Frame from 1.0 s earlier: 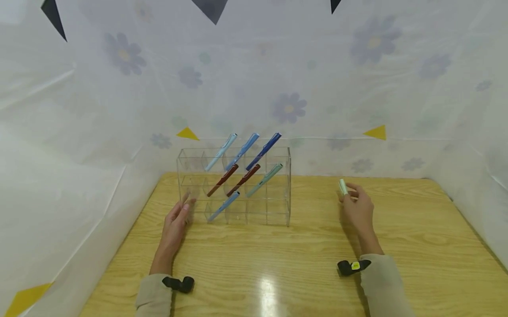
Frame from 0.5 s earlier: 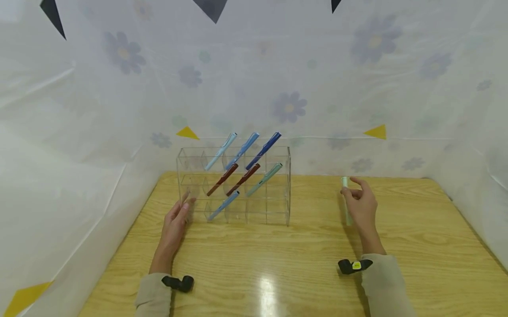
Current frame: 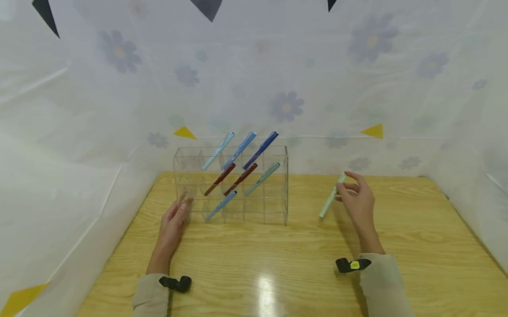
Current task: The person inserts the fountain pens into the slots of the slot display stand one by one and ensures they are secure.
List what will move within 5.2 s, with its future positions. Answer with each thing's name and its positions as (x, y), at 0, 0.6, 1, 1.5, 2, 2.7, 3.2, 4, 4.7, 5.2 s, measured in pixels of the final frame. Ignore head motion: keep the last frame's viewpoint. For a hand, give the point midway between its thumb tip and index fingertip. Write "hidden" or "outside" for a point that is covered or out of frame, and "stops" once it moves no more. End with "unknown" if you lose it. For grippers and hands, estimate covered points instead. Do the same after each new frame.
pale mint green fountain pen: (333, 195) (319, 186) (309, 186) (288, 192) (268, 188) (243, 200) (239, 205) stops
right hand: (344, 178) (335, 171) (324, 171) (303, 178) (285, 177) (258, 191) (254, 194) (255, 194) (256, 194) (261, 192)

